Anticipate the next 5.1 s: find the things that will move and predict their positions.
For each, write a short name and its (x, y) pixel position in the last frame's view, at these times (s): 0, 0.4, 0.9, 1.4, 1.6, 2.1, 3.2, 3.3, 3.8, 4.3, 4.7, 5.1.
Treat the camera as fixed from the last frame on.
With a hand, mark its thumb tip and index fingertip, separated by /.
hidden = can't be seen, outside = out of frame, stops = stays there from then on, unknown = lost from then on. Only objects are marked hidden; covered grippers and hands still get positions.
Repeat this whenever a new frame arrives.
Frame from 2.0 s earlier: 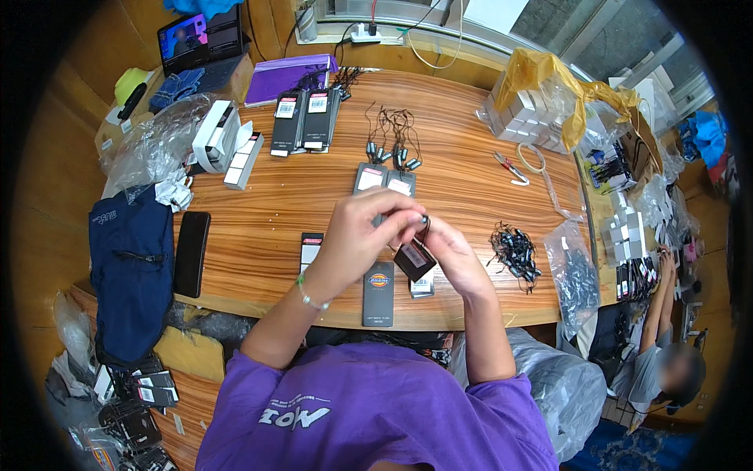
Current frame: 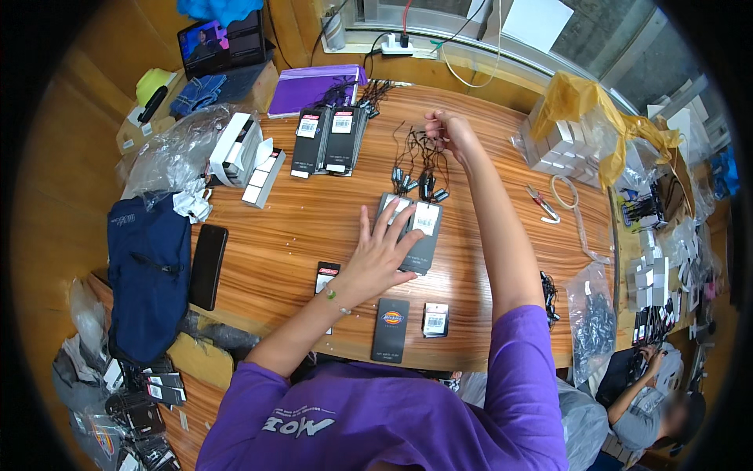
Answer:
black hang tag with barcode card: (389, 330) (389, 330) (393, 327) (416, 333) (415, 328) (422, 334) (461, 330) (456, 326) (442, 277) (439, 271) (439, 276) (439, 278)
black cord with plastic seal: hidden hidden hidden hidden hidden (530, 312) (486, 302) (486, 295) (492, 278) (462, 291) (438, 300) hidden
left hand: (415, 278)/(419, 233) (391, 324)/(389, 275) (388, 322)/(391, 290) (407, 323)/(413, 299) (407, 319)/(412, 295) (415, 323)/(421, 301) (462, 320)/(467, 307) (456, 316)/(461, 305) (433, 275)/(437, 261) (430, 269)/(432, 253) (434, 268)/(434, 254) (434, 268)/(436, 260)
right hand: (438, 110)/(428, 116) (446, 227)/(448, 215) (441, 316)/(447, 296) (430, 317)/(438, 296) (495, 311)/(498, 301) (533, 316)/(535, 313) (522, 281)/(502, 285) (545, 273)/(523, 273) (505, 270)/(487, 263) (467, 274)/(470, 265) (454, 269)/(461, 271) (454, 263)/(457, 265)

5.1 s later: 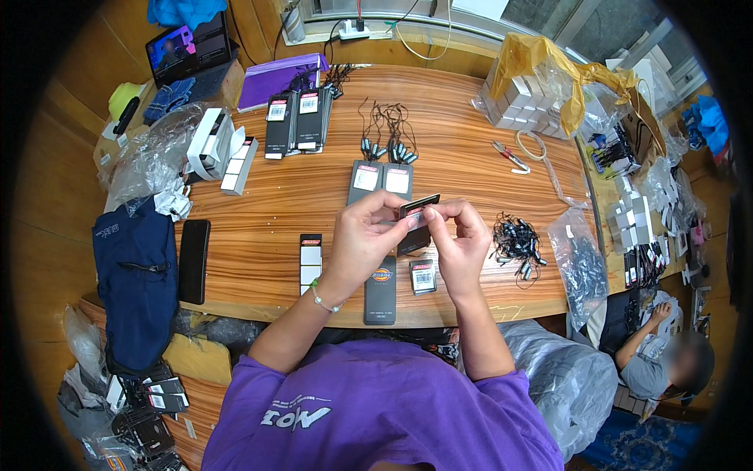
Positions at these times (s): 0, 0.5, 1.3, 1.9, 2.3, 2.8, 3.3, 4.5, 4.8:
black hang tag with barcode card: (415, 224) (424, 213) (412, 227) (466, 230) (446, 247) (411, 253) (397, 257) (377, 259) (401, 253)
black cord with plastic seal: hidden hidden (447, 202) (433, 235) (424, 258) hidden hidden hidden (408, 246)
narrow white label tag with black top: (311, 264) (311, 264) (311, 264) (310, 269) (332, 247) (380, 237) (392, 230) (389, 232) hidden
left hand: (409, 218)/(411, 210) (419, 224)/(417, 216) (403, 229)/(408, 204) (314, 275)/(308, 230) (330, 235)/(325, 210) (390, 230)/(388, 220) (391, 236)/(389, 225) (383, 229)/(387, 224) (388, 230)/(393, 221)
right hand: (428, 211)/(432, 213) (425, 212)/(430, 213) (500, 182)/(499, 177) (538, 200)/(539, 192) (449, 221)/(458, 204) (410, 220)/(419, 198) (408, 218)/(424, 198) (410, 221)/(412, 218) (470, 184)/(458, 189)

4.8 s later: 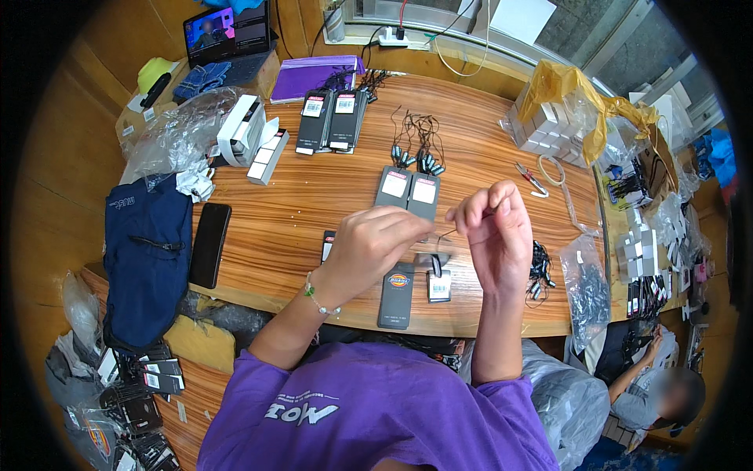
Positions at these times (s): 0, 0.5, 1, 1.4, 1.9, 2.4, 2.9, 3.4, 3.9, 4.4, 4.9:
black hang tag with barcode card: (429, 259) (438, 246) (445, 238) (419, 262) (419, 248) (410, 255) (435, 270) (423, 274) (407, 244) (393, 197) (393, 198)
black cord with plastic seal: (439, 253) (438, 243) (436, 233) (430, 224) (430, 225) (429, 239) (438, 248) (456, 202) (447, 183) (409, 143) (397, 146)
left hand: (416, 236)/(423, 229) (441, 263)/(434, 227) (422, 235)/(421, 226) (417, 222)/(414, 211) (417, 225)/(412, 214) (416, 234)/(414, 226) (428, 242)/(424, 234) (419, 243)/(418, 204) (404, 227)/(416, 194) (388, 186)/(394, 168) (392, 255)/(391, 228)
right hand: (502, 201)/(490, 204) (523, 188)/(516, 187) (530, 212)/(530, 198) (449, 234)/(459, 222) (443, 232)/(451, 226) (439, 243)/(452, 224) (447, 246)/(450, 223) (461, 212)/(445, 226) (482, 139)/(464, 143) (434, 66)/(423, 72) (408, 97)/(402, 102)

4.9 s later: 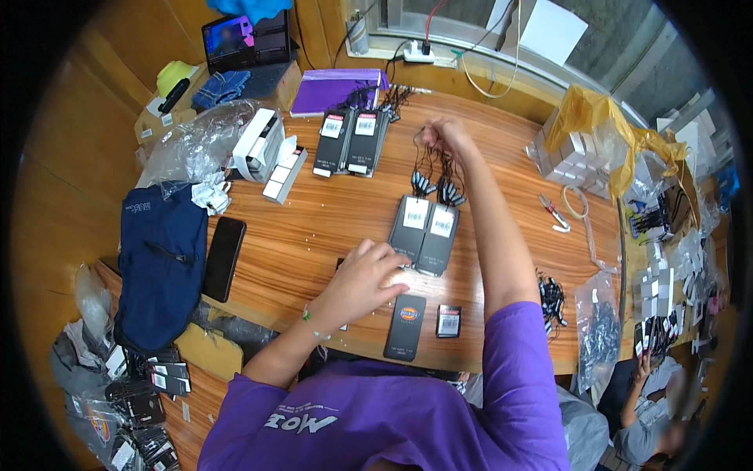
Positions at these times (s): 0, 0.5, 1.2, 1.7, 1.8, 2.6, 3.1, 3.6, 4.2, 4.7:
black hang tag with barcode card: (405, 327) (407, 325) (428, 332) (432, 330) (435, 329) (449, 337) (445, 338) (444, 302) (444, 288) (444, 283)
black cord with plastic seal: hidden hidden hidden (538, 311) (545, 322) (482, 304) (486, 289) (489, 296) hidden hidden
left hand: (405, 288)/(406, 260) (404, 330)/(407, 290) (421, 321)/(421, 299) (427, 320)/(432, 297) (431, 320)/(439, 300) (452, 327)/(468, 312) (446, 322)/(459, 300) (438, 291)/(449, 263) (437, 282)/(449, 258) (438, 282)/(442, 253)
right hand: (434, 116)/(428, 121) (455, 308)/(458, 288) (450, 317)/(462, 300) (538, 311)/(541, 309) (549, 307)/(551, 306) (498, 311)/(497, 293) (539, 300)/(544, 283) (500, 288)/(504, 274) (462, 289)/(469, 287) (460, 285)/(467, 286)

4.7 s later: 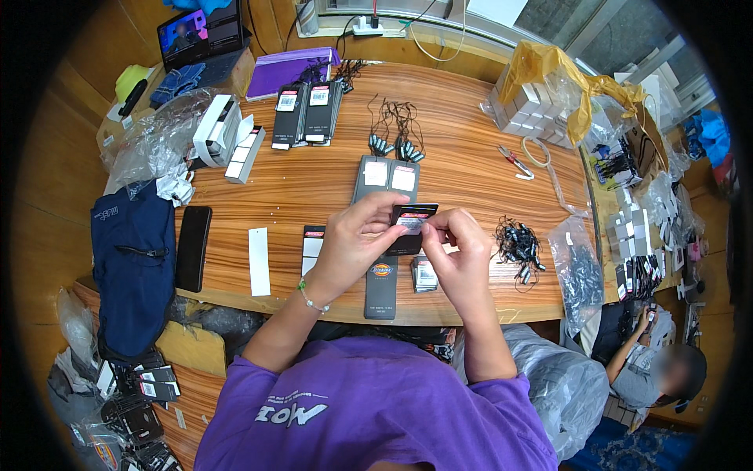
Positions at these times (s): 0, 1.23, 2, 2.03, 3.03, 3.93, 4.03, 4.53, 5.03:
black hang tag with barcode card: (409, 228) (415, 216) (410, 222) (412, 222) (417, 264) (453, 250) (444, 248) (404, 236) (379, 262)
black cord with plastic seal: hidden hidden hidden hidden (392, 267) (467, 254) (458, 250) hidden hidden
narrow white label tag with black top: (259, 261) (259, 261) (259, 261) (259, 261) (259, 261) (237, 228) (261, 222) (390, 214) (393, 209)
left hand: (403, 230)/(403, 199) (399, 235)/(412, 221) (394, 242)/(406, 230) (394, 240)/(404, 226) (343, 235)/(331, 205) (238, 222)/(236, 219) (254, 210)/(255, 202) (374, 220)/(387, 194) (375, 227)/(395, 208)
right hand: (426, 230)/(433, 229) (425, 223)/(424, 230) (414, 231)/(417, 230) (412, 230)/(417, 226) (510, 210)/(504, 196) (526, 208)/(539, 183) (493, 211)/(512, 183) (418, 208)/(431, 182) (417, 209)/(430, 179)

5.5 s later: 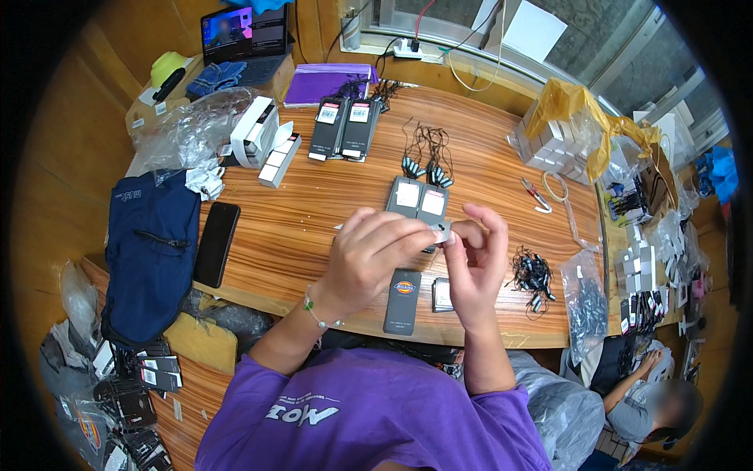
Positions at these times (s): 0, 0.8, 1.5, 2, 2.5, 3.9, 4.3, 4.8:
black hang tag with barcode card: (429, 248) (428, 271) (436, 244) (434, 240) (425, 244) (415, 266) (428, 279) (427, 270)
black cord with plastic seal: hidden (464, 236) hidden hidden hidden (434, 253) (435, 260) (459, 219)
narrow white label tag with black top: (433, 233) (418, 251) (421, 234) hidden hidden hidden hidden hidden
left hand: (412, 250)/(430, 234) (400, 255)/(414, 251) (413, 243)/(408, 232) (429, 260)/(426, 225) (430, 259)/(421, 241) (421, 250)/(426, 248) (426, 257)/(430, 252) (424, 268)/(424, 231)
right hand: (448, 234)/(459, 208) (498, 219)/(487, 225) (508, 205)/(500, 203) (516, 205)/(507, 199) (543, 219)/(533, 208) (443, 252)/(446, 231) (443, 250)/(433, 233) (465, 224)/(451, 236)

